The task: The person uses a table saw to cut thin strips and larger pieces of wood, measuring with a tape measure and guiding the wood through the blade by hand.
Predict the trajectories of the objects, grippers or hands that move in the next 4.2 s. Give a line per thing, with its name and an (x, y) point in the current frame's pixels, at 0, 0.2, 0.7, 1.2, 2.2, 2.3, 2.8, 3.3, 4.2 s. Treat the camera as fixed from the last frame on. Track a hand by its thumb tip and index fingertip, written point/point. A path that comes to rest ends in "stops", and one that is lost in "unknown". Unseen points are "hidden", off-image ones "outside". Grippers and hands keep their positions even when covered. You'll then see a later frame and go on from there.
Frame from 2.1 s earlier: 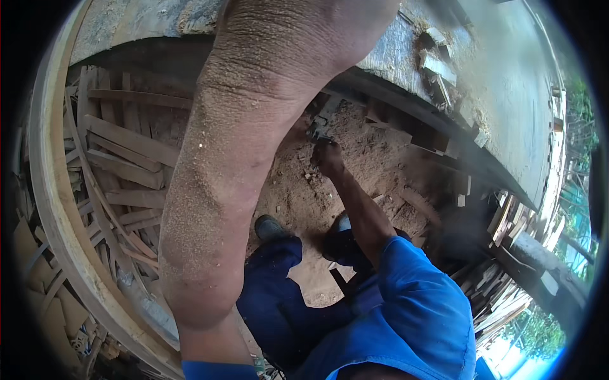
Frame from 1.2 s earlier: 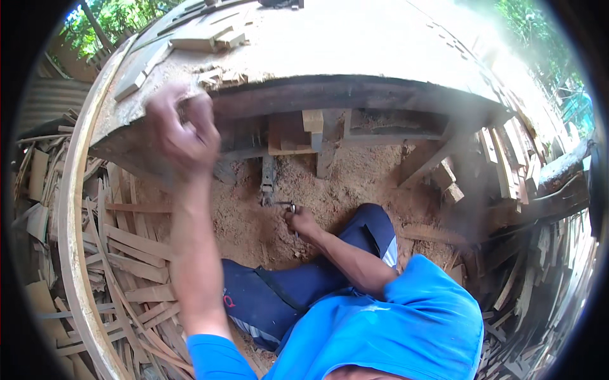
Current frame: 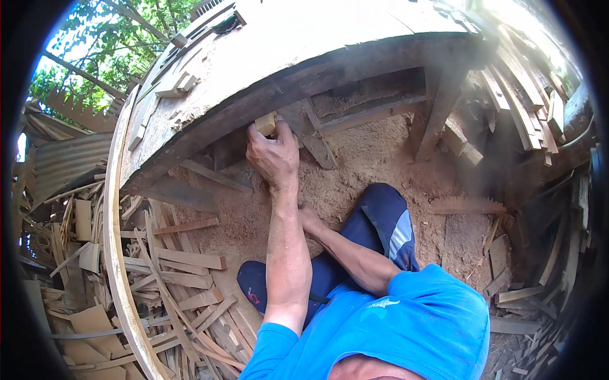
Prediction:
metal jack crank handle: (274, 205) (260, 206) (277, 215) (293, 199) (294, 212) (292, 213) (252, 216) (292, 206) (290, 207)
narrow yellowish wood block: (265, 123) (266, 123) (234, 142) (237, 147) hidden hidden hidden (217, 157) (217, 157)
wide grey wood block: (289, 132) (289, 132) (289, 132) (289, 132) (289, 132) (289, 132) (289, 132) (289, 132) (267, 132)
left hand: (278, 116)/(260, 120) (281, 114)/(262, 118) (246, 141)/(243, 145) (247, 153)/(227, 150) (236, 136)/(208, 99) (283, 112)/(257, 71) (248, 132)/(217, 97) (293, 144)/(266, 141) (268, 129)/(251, 128)
right hand: (288, 203)/(286, 210) (285, 204)/(281, 213) (265, 198)/(259, 206) (288, 205)/(285, 208) (284, 218)/(280, 220) (283, 201)/(279, 202) (241, 221)/(236, 224) (284, 210)/(284, 217) (282, 207)/(279, 207)

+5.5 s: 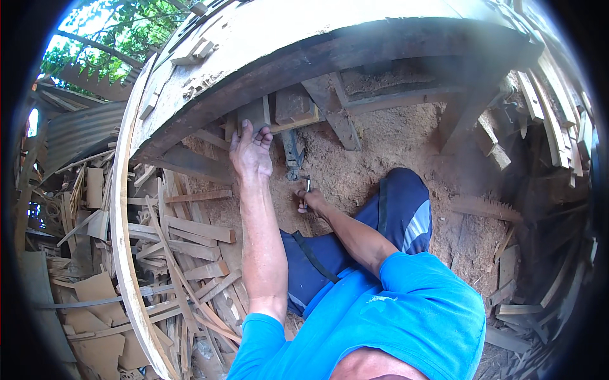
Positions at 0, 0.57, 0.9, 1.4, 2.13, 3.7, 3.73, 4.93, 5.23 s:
narrow yellowish wood block: (231, 126) (231, 126) (231, 126) (231, 126) (297, 93) (289, 99) (285, 99) (296, 91) (293, 88)
wide grey wood block: (254, 114) (256, 113) (283, 107) stops
left hand: (247, 120)/(246, 122) (250, 120)/(251, 121) (277, 108)/(279, 110) (272, 116)/(252, 120) (307, 99)/(287, 103) (300, 101)/(276, 98) (298, 101)/(274, 98) (310, 101)/(289, 106) (306, 88)/(284, 94)
right hand: (297, 190)/(300, 196) (298, 197)/(302, 201) (298, 190)/(300, 192) (305, 184)/(303, 185) (303, 179)/(305, 183) (290, 184)/(285, 186) (289, 183)/(284, 185) (284, 185)/(279, 187) (293, 181)/(289, 182)

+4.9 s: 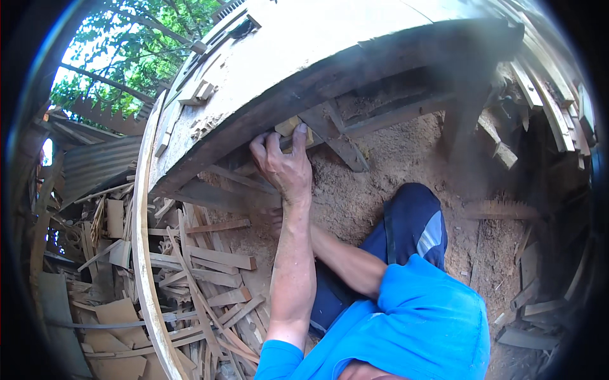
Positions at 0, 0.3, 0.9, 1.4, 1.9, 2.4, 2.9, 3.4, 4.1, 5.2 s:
metal jack crank handle: hidden hidden hidden hidden hidden (268, 206) (295, 203) (312, 192) (323, 197) (316, 197)
narrow yellowish wood block: (287, 126) (284, 124) (285, 133) (286, 129) (242, 161) (238, 165) (238, 165) (238, 165) hidden hidden
left hand: (301, 134)/(282, 141) (295, 122)/(276, 130) (301, 131)/(276, 136) (299, 120)/(276, 127) (247, 162)/(239, 172) (221, 186)/(213, 181) (220, 164)/(174, 140) (265, 141)/(209, 108) (254, 144)/(195, 119) (230, 154)/(174, 140)
right hand: (292, 216)/(287, 218) (300, 210)/(298, 212) (311, 214)/(308, 215) (314, 213)/(310, 215) (299, 212)/(297, 215) (272, 213)/(272, 220) (295, 222)/(292, 229) (308, 201)/(304, 204) (316, 203)/(314, 206) (312, 213)/(307, 215)

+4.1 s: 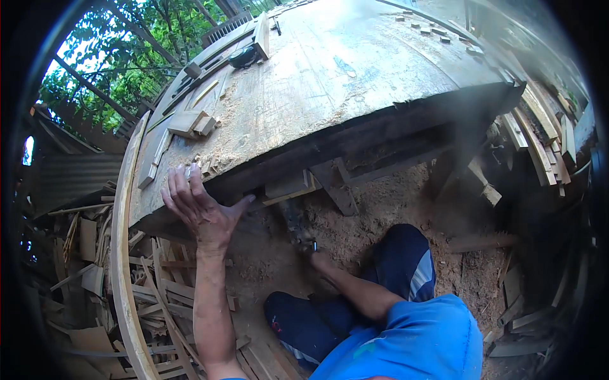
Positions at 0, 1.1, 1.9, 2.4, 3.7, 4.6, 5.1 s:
metal jack crank handle: (315, 246) (313, 248) (304, 252) (302, 249) (230, 278) hidden hidden
yellow measuring tape strip: (204, 93) (204, 93) (204, 93) (204, 93) (204, 93) (145, 129) (164, 90)
left hand: (249, 194)/(193, 164) (223, 202)/(169, 184) (212, 208)/(164, 194) (226, 195)/(170, 184) (240, 207)/(185, 185) (198, 185)/(183, 175) (200, 191)/(187, 181)
right hand: (299, 248)/(297, 250) (298, 259)/(293, 261) (288, 266)/(282, 269) (286, 263)/(280, 267) (304, 311)/(306, 313) (166, 134)/(168, 132) (187, 86)/(183, 82)

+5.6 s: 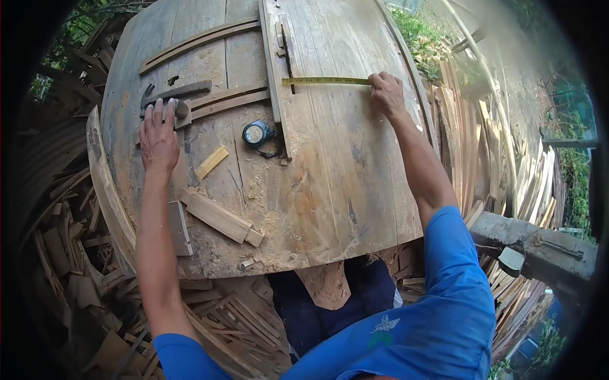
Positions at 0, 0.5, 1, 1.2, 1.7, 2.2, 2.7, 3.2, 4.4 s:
yellow measuring tape strip: (338, 81) (332, 75) (362, 112) (362, 112) (344, 84) (324, 68) stops
wooden saw fence with slotted arms: (275, 76) (275, 76) (275, 76) (275, 76) (271, 85) (264, 88) (268, 88) (269, 87) (250, 65)
fence locking knob: (179, 110) (170, 112) (181, 110) (165, 117) (183, 107) (183, 107) (183, 107) (183, 107) (178, 111)
left hand: (166, 127)/(164, 99) (178, 101)/(175, 104) (180, 111)/(178, 103) (165, 95)/(148, 104) (275, 107)/(261, 101) (269, 102)/(256, 100) (274, 101)/(263, 98) (272, 106)/(263, 101) (193, 89)/(169, 101)
right hand: (374, 83)/(371, 81) (337, 75)/(335, 72) (375, 108)/(379, 104) (361, 99)/(349, 88) (344, 84)/(341, 81) (319, 68)/(315, 67) (319, 68)/(317, 66) (321, 68)/(317, 66) (323, 70)/(319, 68)

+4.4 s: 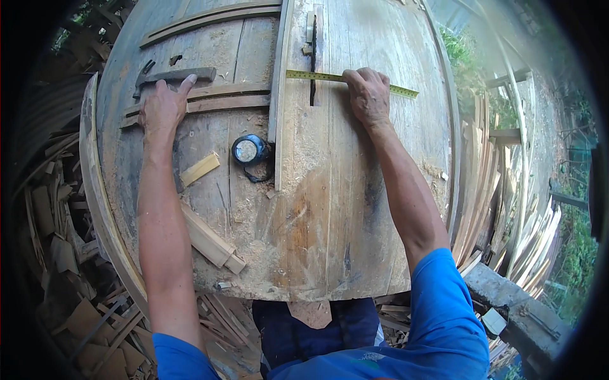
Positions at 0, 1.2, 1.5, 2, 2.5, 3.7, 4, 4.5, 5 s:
yellow measuring tape strip: (353, 81) (354, 75) (233, 125) (172, 147) stops
blue and black tape measure: (248, 150) (248, 150) (248, 150) (248, 150) (226, 174) (231, 165) stops
small thin wood offcut: hidden hidden hidden hidden hidden (337, 282) (327, 331) stops
left hand: (188, 77)/(161, 86) (172, 104)/(172, 77) (125, 239)/(107, 227) (146, 294)/(155, 294) (141, 286)/(146, 285) (212, 265)/(208, 257) (211, 258)/(206, 249) (216, 263)/(210, 254) (192, 257)/(186, 244)
right hand: (351, 81)/(346, 76) (356, 81)/(352, 71) (232, 135)/(213, 129) (230, 152)/(235, 125) (219, 189)/(235, 161) (308, 161)/(335, 139) (296, 229)/(289, 205) (306, 110)/(298, 88) (341, 337)/(341, 328)

